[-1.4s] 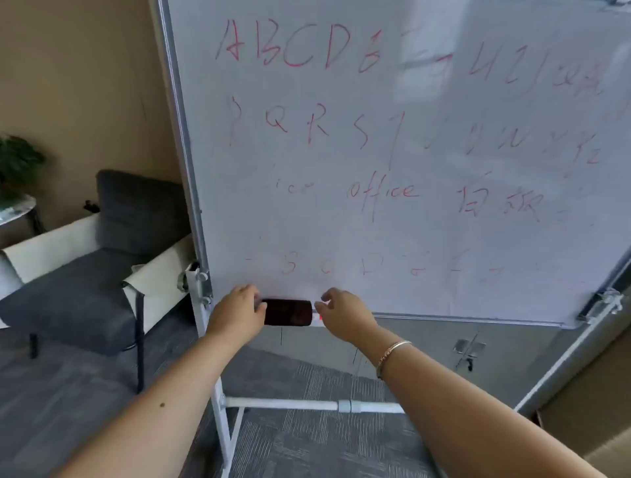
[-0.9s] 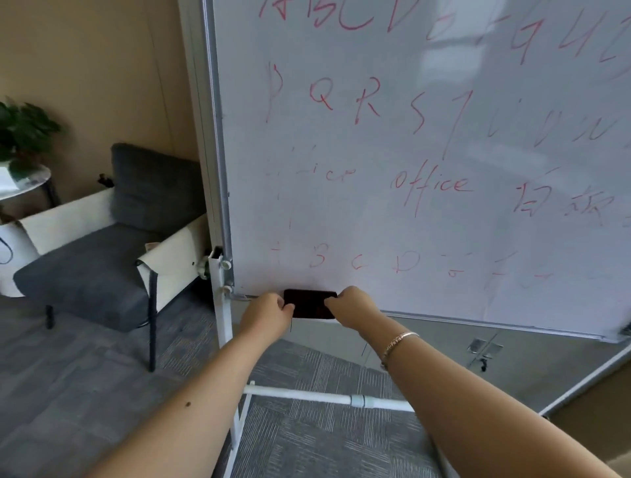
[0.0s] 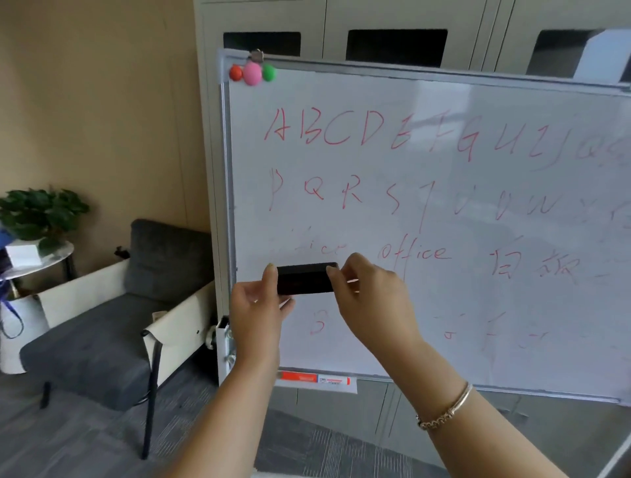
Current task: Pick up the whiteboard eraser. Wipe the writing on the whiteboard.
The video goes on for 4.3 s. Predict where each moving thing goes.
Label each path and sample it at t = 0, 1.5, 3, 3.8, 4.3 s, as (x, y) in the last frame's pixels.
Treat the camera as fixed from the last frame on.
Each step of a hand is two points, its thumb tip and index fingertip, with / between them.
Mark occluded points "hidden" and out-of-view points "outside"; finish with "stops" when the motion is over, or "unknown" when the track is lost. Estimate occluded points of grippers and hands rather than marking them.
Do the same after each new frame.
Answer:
black whiteboard eraser: (307, 279) (281, 134) (348, 135) (364, 158) (402, 131)
left hand: (271, 267)/(269, 282) (256, 69)/(276, 53) (318, 98)/(336, 60) (346, 91)/(355, 62) (385, 98)/(399, 65)
right hand: (332, 266)/(346, 284) (285, 151)/(276, 121) (351, 149)/(344, 119) (367, 170)/(357, 145) (400, 146)/(396, 115)

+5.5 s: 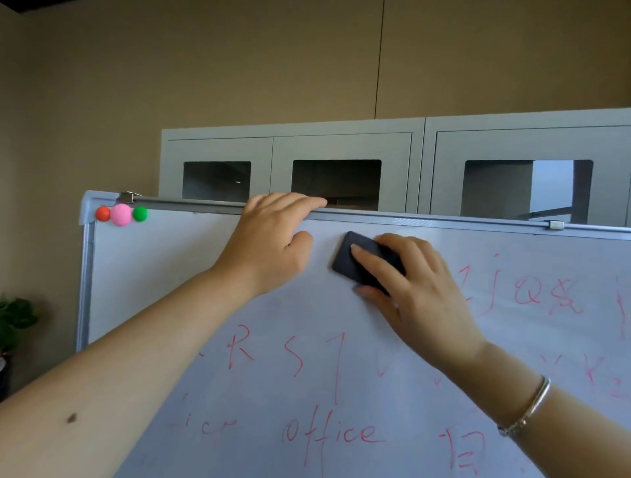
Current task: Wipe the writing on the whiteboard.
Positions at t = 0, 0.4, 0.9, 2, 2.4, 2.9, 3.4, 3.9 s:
black whiteboard eraser: (369, 262) (389, 268) (382, 299) (468, 273) (496, 275) (501, 281) (503, 296) (519, 307)
left hand: (298, 231)/(322, 202) (328, 237)/(347, 206) (331, 234)/(352, 205) (389, 246)/(399, 207) (424, 249)/(434, 209) (443, 246)/(452, 208) (460, 247)/(467, 211) (486, 248)/(491, 214)
right hand: (364, 279)/(365, 244) (383, 284)/(384, 250) (382, 314)/(373, 283) (462, 286)/(461, 254) (491, 290)/(483, 257) (497, 297)/(491, 264) (501, 309)/(491, 278) (518, 322)/(505, 291)

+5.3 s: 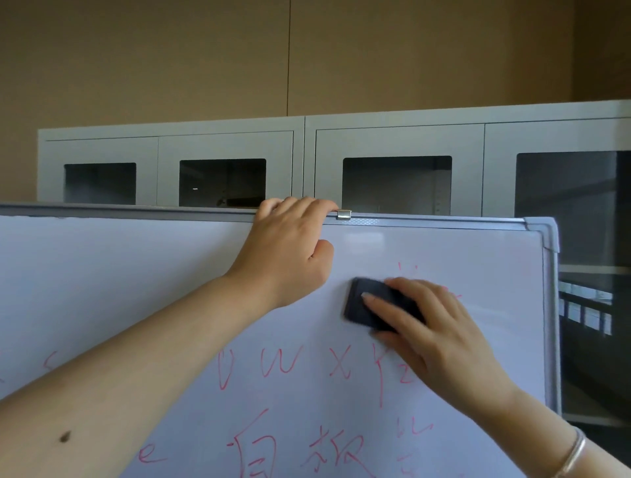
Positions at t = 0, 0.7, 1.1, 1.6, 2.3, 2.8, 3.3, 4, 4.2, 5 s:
black whiteboard eraser: (385, 306) (437, 288) (465, 286) (498, 286) (473, 326) (332, 317) (87, 300) outside outside outside
left hand: (314, 239)/(332, 210) (335, 243)/(356, 209) (334, 244)/(354, 210) (328, 245)/(352, 209) (326, 246)/(351, 208) (291, 247)/(321, 199) outside/(23, 205) outside outside outside
right hand: (384, 321)/(378, 288) (427, 301)/(432, 271) (451, 304)/(465, 265) (481, 297)/(501, 263) (459, 348)/(466, 315) (328, 333)/(317, 303) (85, 318)/(69, 289) outside outside outside

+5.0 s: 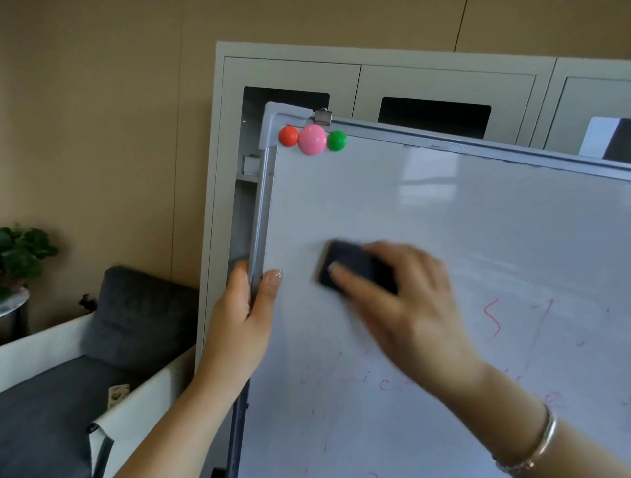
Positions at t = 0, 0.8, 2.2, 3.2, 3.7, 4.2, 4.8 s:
black whiteboard eraser: (359, 271) (417, 273) (407, 317) (438, 323) (441, 324) (523, 303) (489, 346)
left hand: (277, 275)/(270, 293) (291, 291)/(273, 237) (337, 307)/(345, 252) (342, 308)/(346, 255) (349, 311)/(350, 256) (382, 315)/(381, 260) (431, 323)/(435, 269)
right hand: (351, 279)/(341, 260) (403, 282)/(405, 251) (401, 330)/(394, 304) (435, 334)/(422, 311) (438, 334)/(430, 308) (514, 316)/(518, 283) (485, 357)/(477, 333)

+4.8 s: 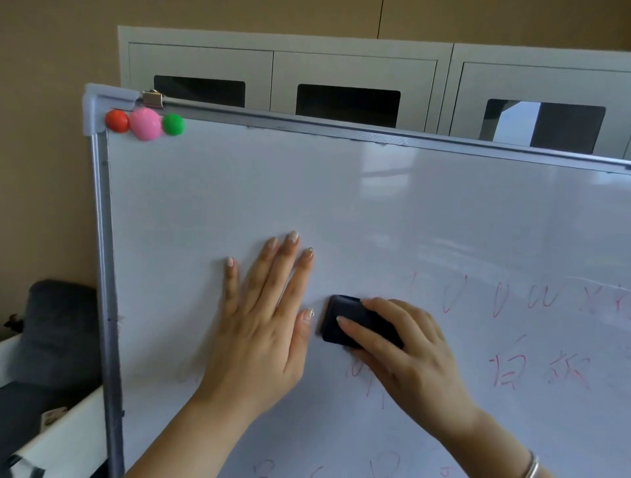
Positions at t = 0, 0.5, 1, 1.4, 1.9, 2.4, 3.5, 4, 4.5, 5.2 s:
black whiteboard eraser: (362, 323) (410, 292) (459, 284) (455, 303) (505, 285) (483, 325) (567, 299) (605, 299) outside (625, 315)
left hand: (302, 307)/(304, 253) (327, 307)/(327, 254) (340, 307)/(338, 255) (380, 320)/(383, 267) (397, 319)/(390, 266) (454, 318)/(447, 268) (490, 311)/(479, 262) (511, 306)/(504, 255) (514, 306)/(509, 256) (517, 310)/(507, 261)
right hand: (360, 333)/(350, 311) (400, 303)/(401, 278) (448, 294)/(455, 267) (445, 317)/(447, 287) (498, 299)/(502, 270) (477, 340)/(479, 313) (558, 314)/(563, 286) (594, 311)/(603, 283) (628, 309)/outside (612, 328)/(622, 297)

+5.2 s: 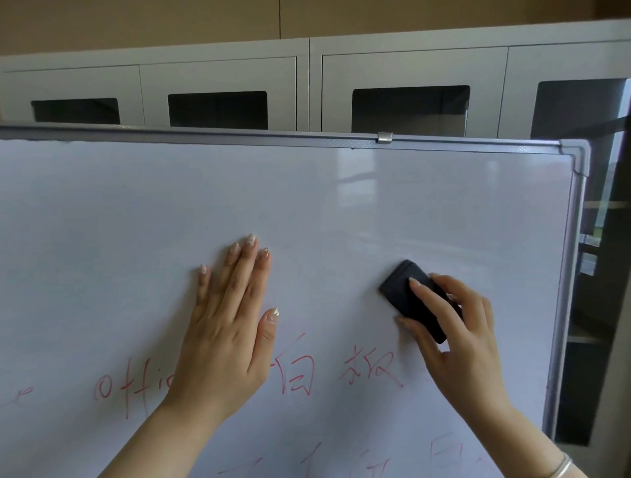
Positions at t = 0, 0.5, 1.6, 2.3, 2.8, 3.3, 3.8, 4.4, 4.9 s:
black whiteboard eraser: (420, 300) (502, 261) (106, 314) outside outside outside outside (8, 411) (25, 392)
left hand: (269, 306)/(262, 253) (268, 307)/(260, 254) outside outside outside outside outside outside outside
right hand: (410, 315)/(417, 281) (482, 274)/(507, 241) (107, 334)/(101, 290) outside outside outside (8, 349)/outside (24, 425)/outside (43, 408)/(13, 380)

